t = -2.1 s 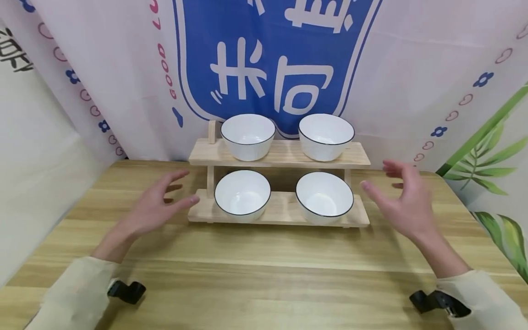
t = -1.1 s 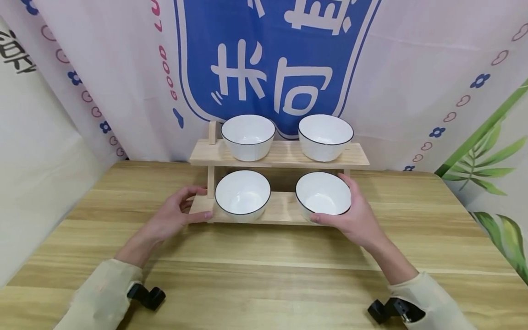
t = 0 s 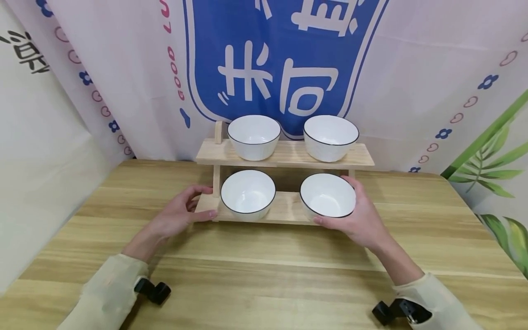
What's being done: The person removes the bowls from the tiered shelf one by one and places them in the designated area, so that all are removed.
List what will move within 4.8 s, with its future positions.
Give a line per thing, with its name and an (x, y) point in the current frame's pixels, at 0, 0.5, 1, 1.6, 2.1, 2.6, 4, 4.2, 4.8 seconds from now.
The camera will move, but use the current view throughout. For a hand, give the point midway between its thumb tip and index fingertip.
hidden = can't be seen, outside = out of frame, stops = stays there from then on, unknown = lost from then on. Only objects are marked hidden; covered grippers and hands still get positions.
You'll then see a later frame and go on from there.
white bowl with dark rim: (328, 197) (328, 198) (325, 200) (315, 209) (303, 220) (290, 230) (217, 257) (212, 261) (203, 264)
right hand: (322, 195) (322, 196) (319, 198) (310, 208) (297, 218) (284, 229) (213, 255) (208, 258) (200, 261)

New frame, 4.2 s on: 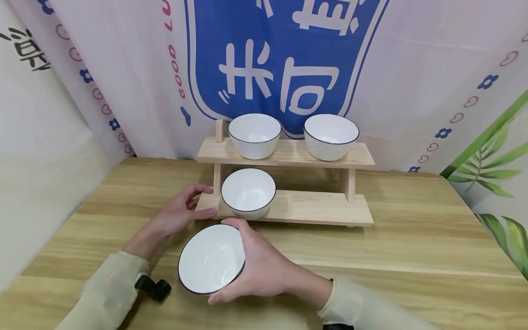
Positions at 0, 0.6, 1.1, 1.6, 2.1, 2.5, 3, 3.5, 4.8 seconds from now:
right hand: (209, 256) (201, 259) (205, 261) (210, 265) (218, 256) (248, 233) (258, 192) (244, 189) (251, 189)

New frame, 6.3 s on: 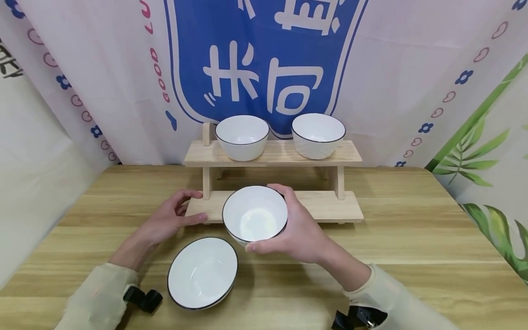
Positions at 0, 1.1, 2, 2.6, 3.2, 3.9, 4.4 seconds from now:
white bowl with dark rim: (255, 215) (274, 247) (271, 262) stops
right hand: (252, 212) (270, 245) (268, 261) (266, 256) (319, 172) (321, 133) (314, 128)

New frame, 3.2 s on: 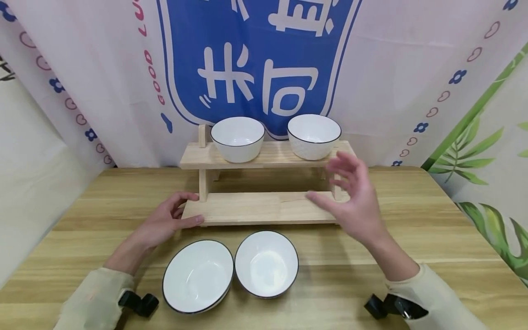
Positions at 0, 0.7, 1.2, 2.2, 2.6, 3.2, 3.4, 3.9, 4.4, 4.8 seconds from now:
white bowl with dark rim: (314, 137) (314, 137) (314, 135) (314, 135) (315, 137) (319, 141) (321, 141) (327, 148) (330, 169) (337, 193)
right hand: (315, 173) (316, 134) (310, 129) (310, 129) (310, 130) (314, 135) (316, 136) (321, 142) (326, 165) (330, 190)

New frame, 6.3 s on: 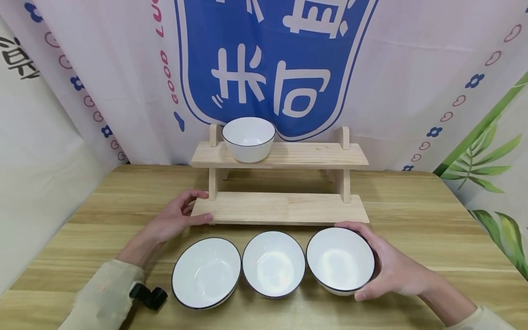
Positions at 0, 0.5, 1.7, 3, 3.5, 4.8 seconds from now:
right hand: (339, 256) (337, 260) (337, 257) (277, 147) (264, 138) (248, 130)

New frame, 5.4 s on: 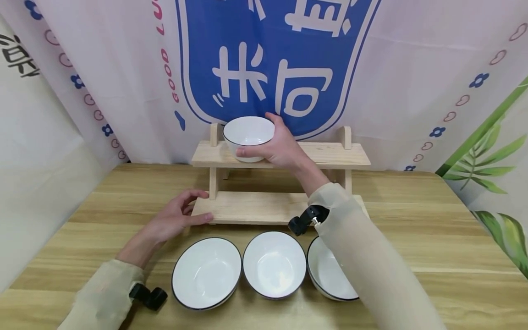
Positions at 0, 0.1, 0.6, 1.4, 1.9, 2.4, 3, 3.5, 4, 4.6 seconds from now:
white bowl with dark rim: (249, 138) (249, 138) (249, 138) (260, 143) (277, 146) (302, 160) (337, 185) (363, 204) (391, 223) (403, 248)
right hand: (246, 130) (246, 130) (246, 132) (256, 136) (272, 139) (296, 156) (327, 181) (355, 203) (383, 221) (397, 244)

